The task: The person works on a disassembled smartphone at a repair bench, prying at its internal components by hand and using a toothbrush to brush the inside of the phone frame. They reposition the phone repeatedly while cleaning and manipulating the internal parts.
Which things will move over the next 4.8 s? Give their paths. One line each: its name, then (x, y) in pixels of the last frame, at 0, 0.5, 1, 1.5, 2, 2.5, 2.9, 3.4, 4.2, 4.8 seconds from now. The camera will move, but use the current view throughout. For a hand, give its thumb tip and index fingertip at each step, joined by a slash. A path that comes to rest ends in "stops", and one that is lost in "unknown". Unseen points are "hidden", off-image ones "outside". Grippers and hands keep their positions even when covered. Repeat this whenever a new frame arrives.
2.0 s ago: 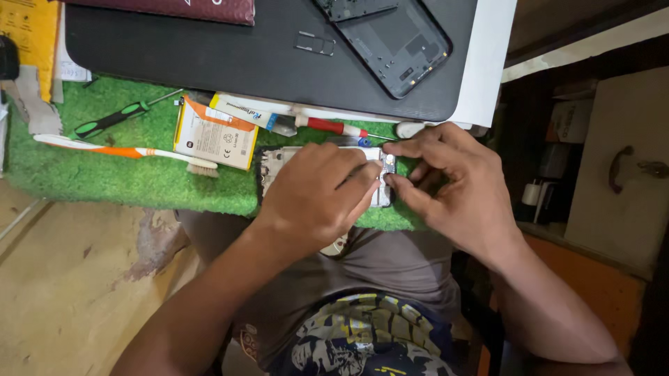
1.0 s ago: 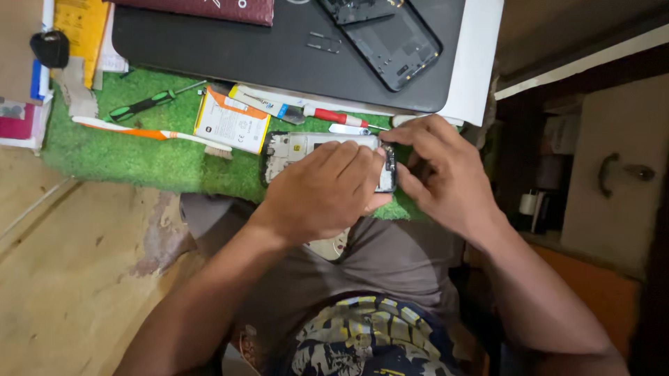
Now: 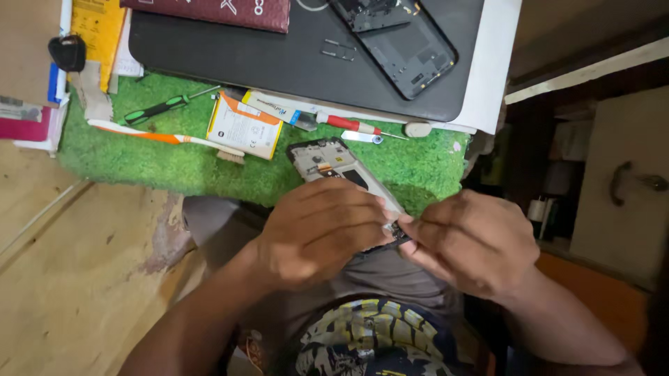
opened smartphone frame: (348, 194) (349, 194) (346, 195) (348, 194) (345, 190) (349, 185) (349, 165) (356, 169) (344, 167) (344, 167)
left hand: (370, 240)/(383, 227) (360, 244)/(375, 230) (359, 238)/(376, 231) (354, 236)/(371, 229) (362, 235)/(376, 226) (369, 246)/(384, 232) (325, 173)/(330, 161) (341, 199)/(356, 175) (390, 33)/(379, 7) (377, 136)/(375, 127)
right hand: (393, 233)/(411, 224) (395, 242)/(404, 217) (387, 243)/(397, 228) (393, 244)/(398, 219) (397, 220)/(407, 215) (412, 222)/(422, 217) (433, 176)/(438, 151) (406, 214)/(413, 140) (423, 160)/(429, 134) (421, 136)/(425, 124)

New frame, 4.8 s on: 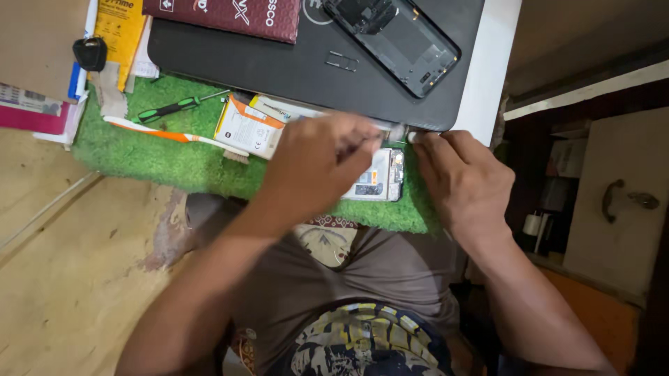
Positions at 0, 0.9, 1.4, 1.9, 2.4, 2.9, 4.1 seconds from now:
small white eraser: (415, 137) (420, 150) (389, 171) (378, 172) (389, 166) (387, 171) (420, 142)
black phone speaker cover: (361, 143) (360, 181) (357, 185) (356, 189) (362, 186) (360, 186) (362, 159)
left hand: (377, 144)/(375, 136) (363, 191)/(360, 169) (364, 192)/(361, 172) (365, 193)/(360, 173) (369, 193)/(364, 173) (369, 193)/(364, 170) (358, 185)/(372, 158)
right hand: (420, 146)/(423, 135) (428, 159)/(434, 147) (390, 183)/(392, 168) (382, 189)/(386, 176) (395, 178)/(394, 165) (391, 181)/(391, 168) (424, 154)/(433, 143)

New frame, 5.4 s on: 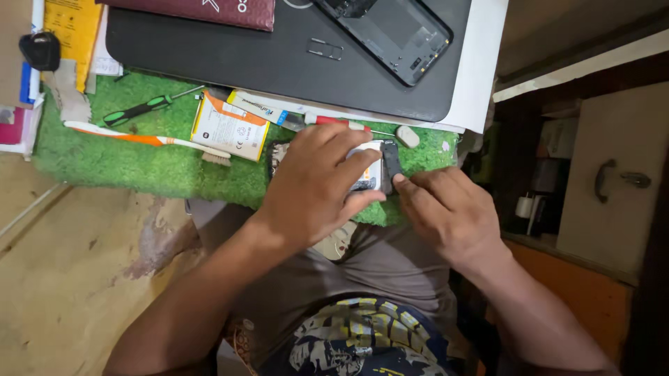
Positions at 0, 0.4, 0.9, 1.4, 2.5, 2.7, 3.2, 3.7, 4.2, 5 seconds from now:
opened smartphone frame: (334, 167) (334, 167) (334, 170) (334, 171) (334, 174) (334, 175) (334, 175) (335, 176) (352, 191) (362, 179)
black phone speaker cover: (390, 166) (389, 165) (389, 170) (389, 171) (402, 173) (391, 182) (390, 181) (388, 180) (401, 210) (389, 214)
left hand: (378, 201)/(376, 153) (368, 208)/(379, 155) (369, 210)/(385, 160) (371, 210)/(384, 161) (372, 220)/(387, 155) (372, 220)/(384, 154) (371, 218)/(383, 176) (371, 219)/(385, 173) (376, 232)/(394, 193) (356, 223)/(370, 205)
right hand: (402, 193)/(399, 178) (398, 200)/(394, 177) (416, 190)/(412, 168) (409, 184)/(408, 172) (401, 207)/(435, 119) (392, 216)/(417, 133) (392, 214)/(407, 134) (400, 215)/(396, 174) (408, 186)/(410, 177) (413, 214)/(419, 196)

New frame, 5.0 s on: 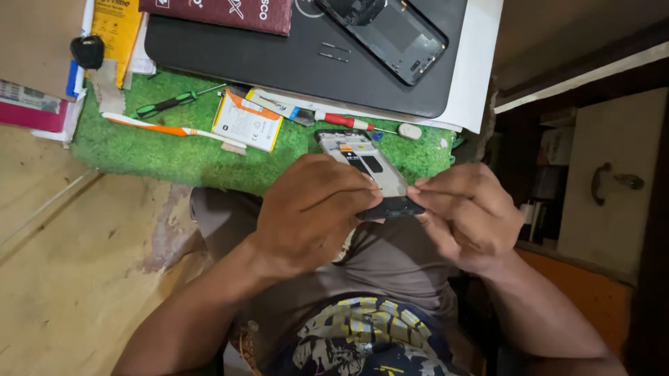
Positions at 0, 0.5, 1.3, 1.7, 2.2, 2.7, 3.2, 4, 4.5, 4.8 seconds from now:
opened smartphone frame: (366, 172) (363, 170) (353, 162) (333, 158) (331, 161) (331, 169) (332, 171) (330, 167) (340, 141) (368, 113)
black phone speaker cover: (391, 208) (390, 209) (391, 213) (391, 194) (392, 189) (394, 195) (397, 196) (392, 195) (397, 183) (401, 177)
left hand: (360, 215)/(373, 195) (362, 215)/(374, 197) (364, 222)/(373, 205) (375, 215)/(370, 220) (374, 208)/(373, 216) (380, 212)/(376, 215) (380, 217)/(375, 217) (380, 213)/(375, 212) (372, 205)/(375, 204) (357, 190)/(373, 178)
right hand: (414, 211)/(420, 193) (400, 215)/(406, 194) (416, 206)/(417, 185) (404, 172)/(390, 173) (413, 160)/(393, 168) (406, 171)/(395, 172) (412, 172)/(398, 172) (401, 175)/(392, 173) (413, 164)/(404, 156) (420, 162)/(416, 149)

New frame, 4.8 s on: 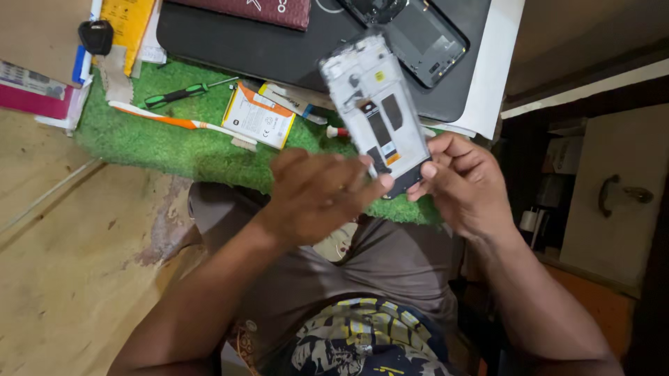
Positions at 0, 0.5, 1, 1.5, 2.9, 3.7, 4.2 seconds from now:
opened smartphone frame: (377, 113) (357, 138) (379, 146) (385, 158) (409, 194) (366, 150) (377, 152)
small white eraser: (429, 133) (429, 133) (429, 133) (429, 133) hidden (422, 136) (390, 178)
black phone speaker cover: (408, 180) (363, 204) (371, 211) (376, 222) (387, 261) (366, 212) (376, 208)
left hand: (365, 191)/(383, 180) (329, 135)/(350, 115) (365, 158)/(373, 125) (376, 176)/(382, 134) (392, 201)/(411, 167) (357, 156)/(364, 123) (368, 164)/(364, 126)
right hand: (428, 165)/(424, 152) (390, 203)/(395, 190) (395, 211)/(393, 191) (416, 203)/(434, 179) (407, 217)/(412, 207) (426, 150)/(435, 133) (391, 192)/(403, 175)

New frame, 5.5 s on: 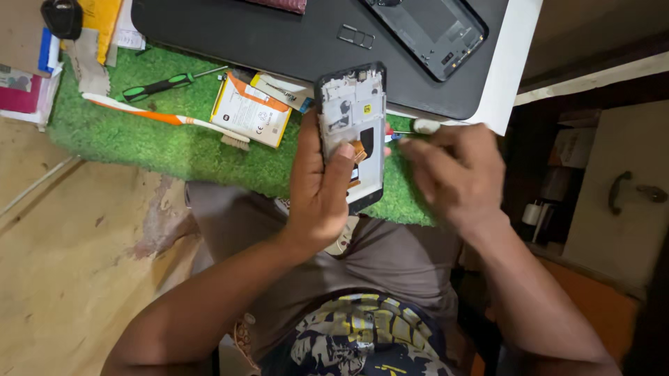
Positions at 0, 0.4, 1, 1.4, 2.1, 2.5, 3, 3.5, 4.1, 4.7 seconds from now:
opened smartphone frame: (353, 137) (351, 137) (363, 140) (364, 140) (371, 148) (375, 153) (376, 151) (379, 153) stops
black phone speaker cover: (366, 202) (363, 201) (373, 201) (372, 203) (370, 216) (373, 221) stops
left hand: (348, 145)/(348, 105) (347, 143)/(344, 99) (356, 154)/(346, 111) (363, 160)/(348, 121) (362, 151)/(370, 125) (366, 151)/(368, 122) (367, 151)/(369, 124) (367, 153)/(370, 127) stops
right hand: (413, 153)/(404, 142) (395, 159)/(394, 143) (409, 169)/(399, 155) (396, 174)/(389, 155) (406, 164)/(396, 152) (406, 167)/(398, 153) (409, 166)/(400, 151) (409, 167)/(399, 157) stops

